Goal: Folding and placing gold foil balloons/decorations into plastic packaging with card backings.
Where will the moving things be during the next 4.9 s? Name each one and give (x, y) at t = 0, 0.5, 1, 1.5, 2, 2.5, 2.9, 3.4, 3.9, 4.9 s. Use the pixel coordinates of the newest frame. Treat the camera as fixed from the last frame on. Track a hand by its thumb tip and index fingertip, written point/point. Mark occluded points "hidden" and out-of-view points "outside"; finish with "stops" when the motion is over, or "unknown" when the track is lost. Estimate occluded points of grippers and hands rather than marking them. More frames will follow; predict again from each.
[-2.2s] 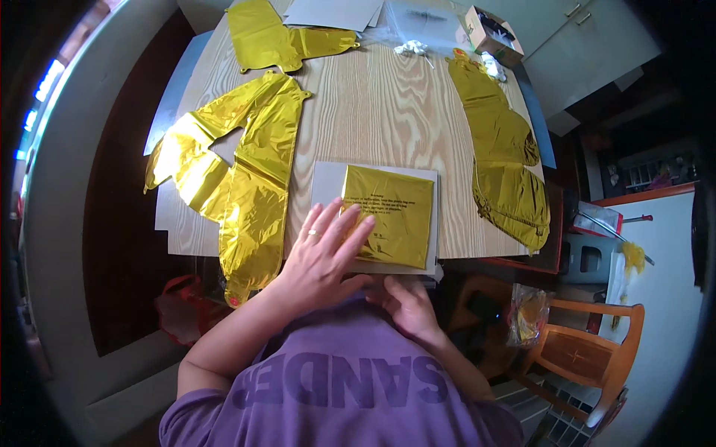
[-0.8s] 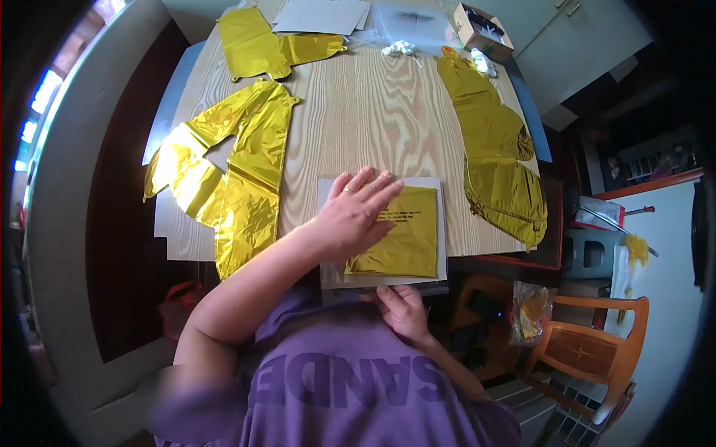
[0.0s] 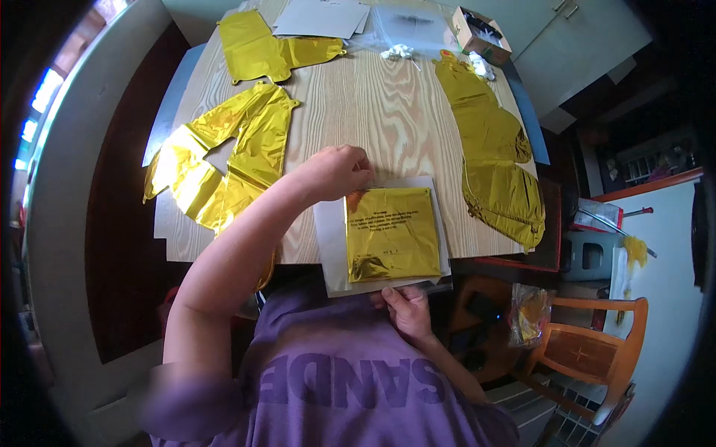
clear bag with folded gold foil and card backing: (385, 237) (381, 226) (378, 229) (382, 240) (382, 244) (379, 248) (373, 243) stops
left hand: (369, 177)/(362, 173) (355, 284)/(353, 231) (347, 284)/(339, 225) (353, 175)/(353, 159) (361, 187)/(358, 190) (369, 185)/(361, 193) (356, 189)/(354, 185) (361, 188)/(353, 189) (368, 182)/(359, 186) (373, 180)/(361, 186)
right hand: (385, 289)/(376, 287) (394, 278)/(386, 273) (385, 285)/(382, 287) (388, 291)/(380, 279) (390, 300)/(383, 283) (388, 303)/(381, 296) (387, 298)/(380, 292) stops

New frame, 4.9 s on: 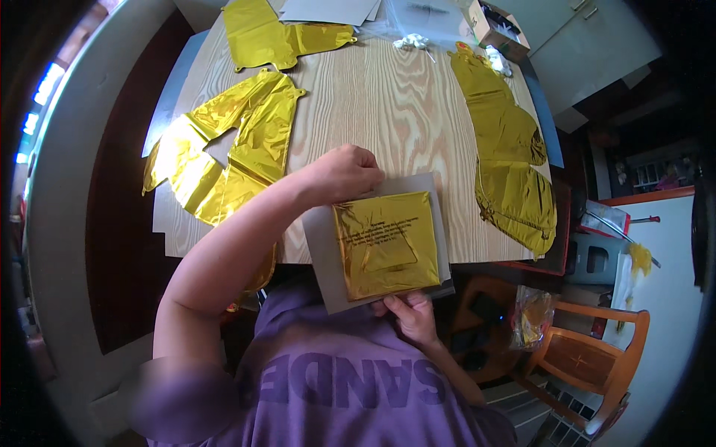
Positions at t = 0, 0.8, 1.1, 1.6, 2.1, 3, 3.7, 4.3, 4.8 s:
clear bag with folded gold foil and card backing: (380, 244) (387, 235) (383, 214) (379, 202) (381, 197) (377, 199) (364, 194) stops
left hand: (382, 177)/(368, 183) (365, 247)/(365, 194) (350, 271)/(358, 227) (344, 252)/(348, 230) (347, 246)/(349, 234) (348, 253)/(347, 242) (364, 252)/(367, 209) (364, 251)/(370, 214) (365, 256)/(369, 222)
right hand: (387, 297)/(378, 293) (389, 288)/(383, 289) (385, 268)/(373, 278) (382, 297)/(387, 280) (360, 273)/(379, 232) (414, 284)/(422, 276) (414, 265)/(407, 244) (403, 212)/(412, 204) (384, 43)/(392, 40)

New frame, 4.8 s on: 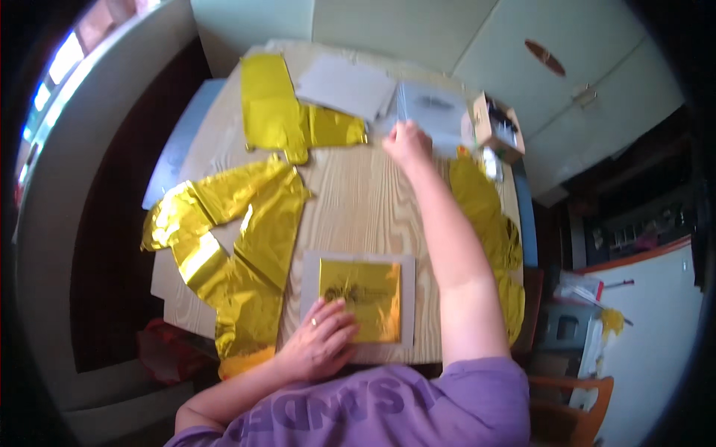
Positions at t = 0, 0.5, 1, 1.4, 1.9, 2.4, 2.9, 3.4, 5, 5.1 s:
small white straw: hidden hidden hidden (404, 355) (405, 340) stops
left hand: (351, 352)/(358, 327) (349, 348)/(351, 340) (349, 341)/(349, 334) (349, 343)/(350, 335) (345, 342)/(350, 330) (364, 347)/(389, 339) (365, 346)/(390, 340) (374, 371)/(388, 357) (188, 337)/(201, 333) (205, 332)/(221, 330)
right hand: (390, 138)/(397, 135) (411, 358)/(415, 354) (397, 352)/(400, 352) (398, 363)/(409, 335) (406, 351)/(411, 341) (408, 356)/(415, 355) (408, 355)/(413, 353) (399, 367)/(406, 364) (384, 368)/(388, 353) (385, 370)/(389, 353)

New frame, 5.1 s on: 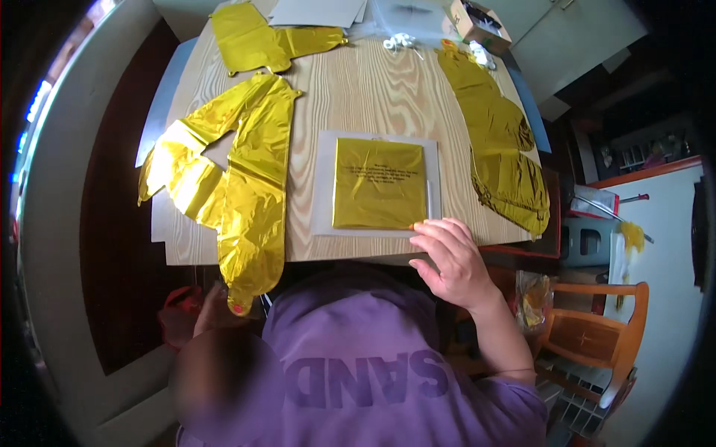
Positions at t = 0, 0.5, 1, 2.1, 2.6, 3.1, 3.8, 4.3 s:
clear bag with folded gold foil and card backing: (378, 187) (377, 205) (376, 208) (476, 275) hidden hidden hidden hidden
left hand: (220, 287)/(236, 282) (338, 295)/(355, 260) (338, 254)/(339, 234) (388, 318)/(417, 321) (331, 294)/(346, 291) (262, 269)/(259, 252) (236, 236)/(239, 232) (254, 264)/(237, 232)
right hand: (415, 265)/(416, 240) (429, 259)/(424, 246) (426, 237)/(440, 229) (508, 251)/(510, 242) (541, 236)/(538, 238) (529, 224)/(529, 222) (287, 228)/(281, 213) (265, 220)/(266, 186)

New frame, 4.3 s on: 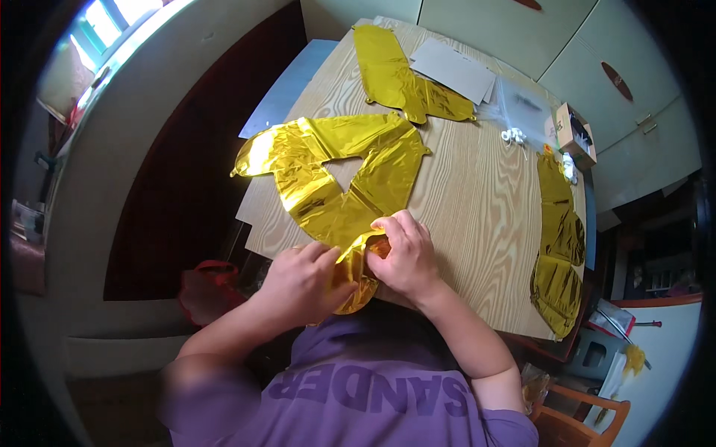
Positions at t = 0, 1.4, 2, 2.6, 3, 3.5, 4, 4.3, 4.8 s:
gold foil letter A balloon: (347, 201) (350, 180) (334, 205) (179, 187) (158, 128) (423, 206) (441, 236) (456, 243) (456, 243)
left hand: (343, 285)/(340, 252) (365, 194)/(368, 143) (293, 126)/(293, 132) (145, 191)/(149, 196) (185, 149)/(190, 142) (464, 233)/(468, 220) (430, 233)/(422, 188) (450, 235)/(463, 197) (493, 227)/(499, 197)
right hand: (364, 251)/(378, 223) (369, 232)/(383, 191) (378, 214)/(392, 167) (384, 213)/(401, 164) (388, 208)/(405, 164) (526, 233)/(521, 225) (491, 257)/(507, 223) (515, 246)/(524, 230) (540, 205)/(546, 211)

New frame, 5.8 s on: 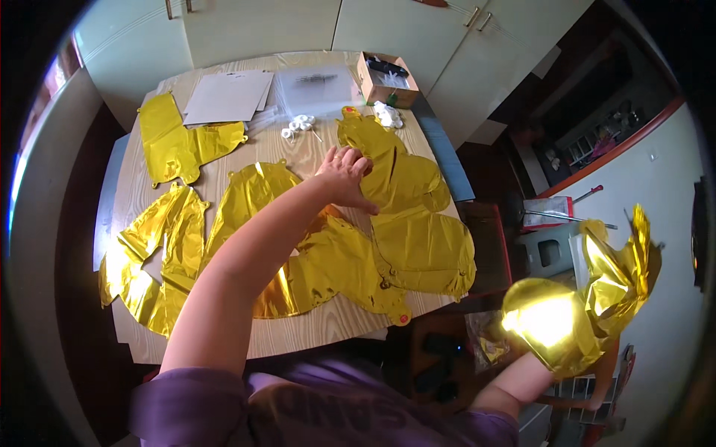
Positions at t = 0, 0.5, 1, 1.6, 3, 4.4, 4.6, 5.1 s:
gold foil balloon with rounded lobes: (587, 302) (328, 213) (265, 259) (271, 251) (262, 248) stops
gold foil letter L balloon: (179, 148) (179, 148) (179, 148) (179, 148) (180, 148) (172, 144) (169, 139) (163, 137)
left hand: (374, 212)/(366, 165) (238, 234)/(238, 214) (227, 260)/(224, 237) (200, 222)/(197, 203) (194, 178)/(200, 174) (190, 155)/(187, 157) (183, 145)/(180, 150) (127, 121)/(132, 125)
right hand: (611, 286)/(609, 282) (287, 196)/(294, 199) (272, 218)/(281, 186) (283, 229)/(280, 194) (244, 122)/(250, 120) (200, 176)/(203, 170) (198, 164)/(201, 160) (197, 175)/(214, 148)

